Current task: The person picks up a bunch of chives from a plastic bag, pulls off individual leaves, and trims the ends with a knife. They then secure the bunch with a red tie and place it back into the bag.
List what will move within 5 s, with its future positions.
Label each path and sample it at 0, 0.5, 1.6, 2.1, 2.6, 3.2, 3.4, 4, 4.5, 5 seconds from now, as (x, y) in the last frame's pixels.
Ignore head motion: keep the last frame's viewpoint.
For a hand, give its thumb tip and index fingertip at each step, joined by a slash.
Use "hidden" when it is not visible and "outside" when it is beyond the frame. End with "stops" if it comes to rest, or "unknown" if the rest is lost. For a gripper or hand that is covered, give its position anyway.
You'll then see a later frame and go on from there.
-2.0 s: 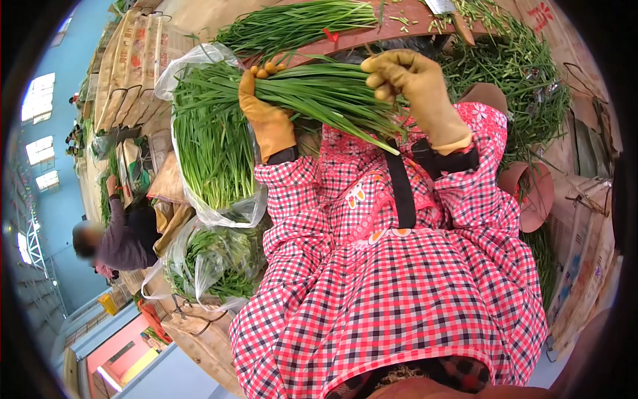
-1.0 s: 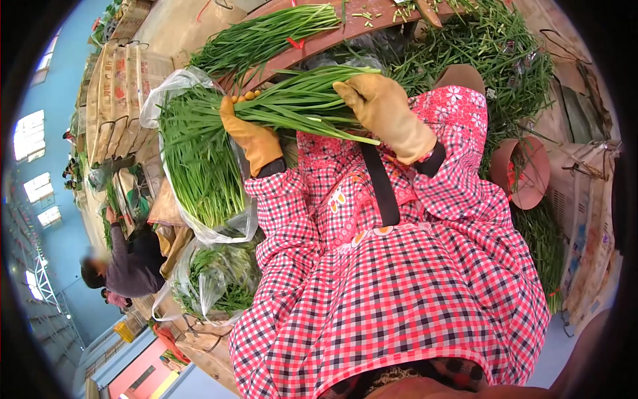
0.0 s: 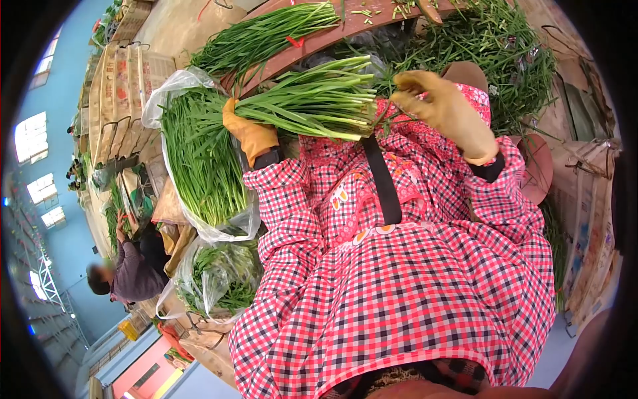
bunch of green chives: (279, 106) (277, 107) (265, 109) (256, 106) (264, 98) (259, 67) (266, 61) (287, 53) (256, 52) (254, 57)
left hand: (230, 103)/(235, 96) (223, 106)/(240, 100) (203, 101)/(211, 108) (190, 105)/(198, 115) (186, 94)/(201, 102) (186, 69)/(204, 57) (204, 52)/(224, 41) (256, 52)/(236, 40) (198, 72)/(209, 56) (199, 78)/(210, 64)
right hand: (399, 95)/(402, 79) (379, 102)/(389, 100) (397, 101)/(407, 105) (397, 119)/(391, 104) (340, 112)/(343, 100) (422, 88)/(419, 58) (340, 95)/(309, 84) (395, 94)/(389, 86) (428, 92)/(422, 62) (399, 102)/(385, 83)

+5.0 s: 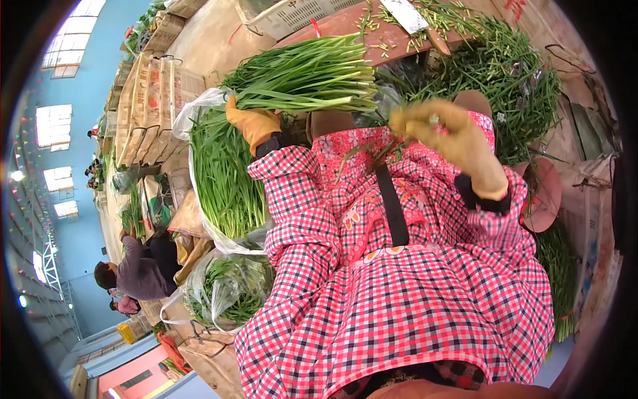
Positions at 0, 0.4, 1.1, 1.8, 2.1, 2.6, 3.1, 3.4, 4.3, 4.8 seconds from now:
bunch of green chives: (283, 86) (293, 105) (298, 105) (297, 113) (294, 120) (299, 122) (296, 121) (292, 123) (282, 129) (286, 138)
left hand: (233, 99)/(243, 88) (253, 100)/(243, 92) (266, 108)/(252, 102) (251, 113)/(256, 108) (243, 107)/(251, 115) (245, 102)/(251, 120) (237, 115)/(249, 124) (238, 123)/(245, 135) (227, 138)/(234, 141) (233, 134)/(239, 132)
right hand: (406, 131)/(394, 115) (367, 67)/(373, 71) (366, 114)/(366, 92) (366, 106)/(365, 86) (367, 122)/(364, 116) (388, 142)/(387, 150) (364, 158)/(377, 151) (392, 152)/(392, 148) (402, 147)/(398, 135) (353, 126)/(355, 122)

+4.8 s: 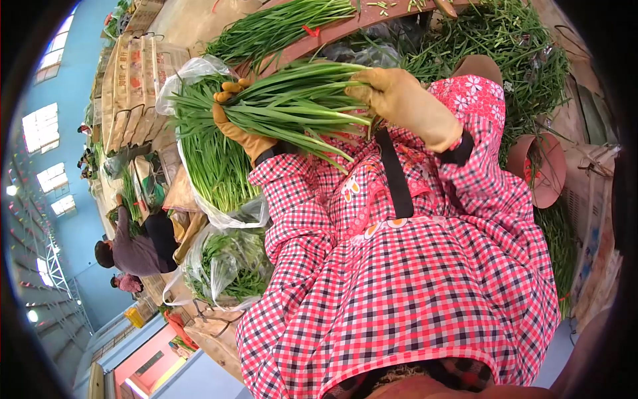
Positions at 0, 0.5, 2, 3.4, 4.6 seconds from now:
bunch of green chives: (274, 104) (281, 114) (281, 118) (280, 120) (279, 123)
left hand: (214, 105)/(220, 102) (223, 118)/(231, 119) (228, 115)/(236, 116) (226, 116)/(236, 113) (215, 125)/(224, 126)
right hand: (351, 87)/(353, 84) (377, 54)/(373, 39) (327, 100)/(313, 88) (320, 98)/(303, 70) (384, 106)/(363, 94)

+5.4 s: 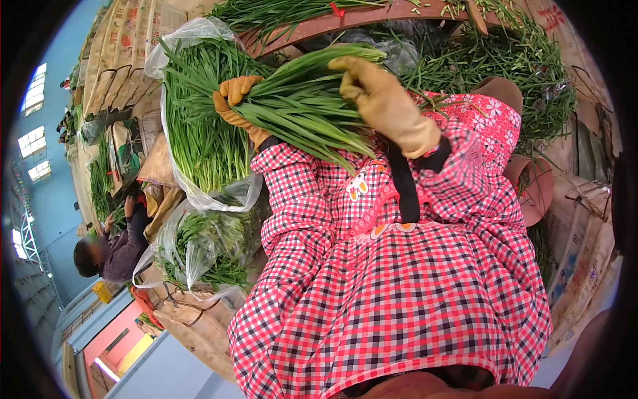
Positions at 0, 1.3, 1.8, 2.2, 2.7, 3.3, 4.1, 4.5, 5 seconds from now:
bunch of green chives: (283, 102) (286, 82) (294, 86) (272, 106) (267, 95) (276, 77) (304, 85) (305, 110) (297, 115)
left hand: (210, 95)/(222, 100) (189, 65)/(204, 72) (200, 67)/(217, 73) (167, 101)/(186, 102) (164, 95)/(181, 94) (169, 65)/(188, 68) (254, 49)/(256, 42) (243, 68)/(251, 64) (233, 80)/(239, 78)
right hand: (343, 91)/(334, 65) (436, 69)/(428, 66) (430, 91)/(424, 75) (400, 84)/(383, 70) (435, 98)/(420, 87) (405, 86)/(409, 81) (418, 97)/(425, 95) (412, 119)/(416, 110) (437, 122)/(438, 116)

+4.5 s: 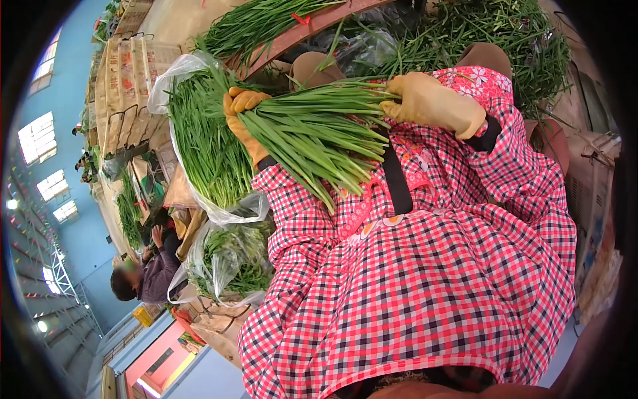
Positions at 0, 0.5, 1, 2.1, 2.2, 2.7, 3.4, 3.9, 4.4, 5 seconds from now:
bunch of green chives: (287, 122) (282, 127) (275, 135) (260, 102) (261, 94) (271, 99) (265, 92) (261, 89) (268, 90) (269, 89)
left hand: (225, 97)/(230, 93) (220, 109)/(224, 106) (212, 122)/(216, 116) (223, 100)/(217, 97) (233, 105)/(220, 100) (245, 106)/(234, 103) (223, 96)/(222, 93) (213, 96)/(222, 93) (217, 101)/(226, 98) (240, 97)/(227, 95)
right hand: (384, 108)/(389, 97) (417, 103)/(418, 98) (367, 90)/(349, 77) (340, 65)/(331, 57) (347, 62)/(341, 58) (372, 68)/(370, 74) (349, 54)/(344, 53) (311, 82)/(300, 63) (377, 44)/(368, 37) (389, 55)/(380, 51)

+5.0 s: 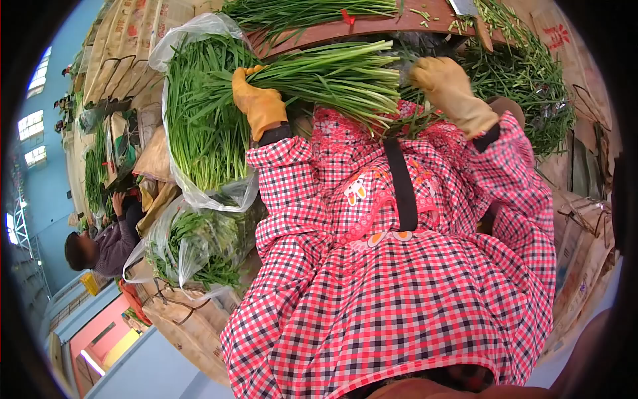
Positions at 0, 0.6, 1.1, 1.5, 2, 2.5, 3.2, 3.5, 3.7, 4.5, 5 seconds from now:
bunch of green chives: (291, 76) (291, 81) (297, 81) (297, 84) (308, 84) (308, 81) (307, 85) (306, 84) (305, 82) (309, 83) (310, 84)
left hand: (259, 74)/(246, 68) (231, 75)/(246, 71) (235, 70)/(246, 75) (262, 76)/(250, 69) (260, 61)/(264, 60) (279, 87)/(267, 72) (279, 82)/(261, 72) (280, 86)/(259, 76) (281, 82)/(265, 70) (285, 87)/(265, 74) (282, 94)/(261, 81)
right hand: (423, 82)/(415, 75) (362, 110)/(357, 91) (434, 87)/(417, 72) (392, 101)/(369, 87) (413, 107)/(411, 100) (425, 101)/(428, 73) (455, 72)/(448, 66) (373, 93)/(369, 75) (364, 90)/(363, 80) (380, 70)/(389, 54) (433, 48)/(441, 46)

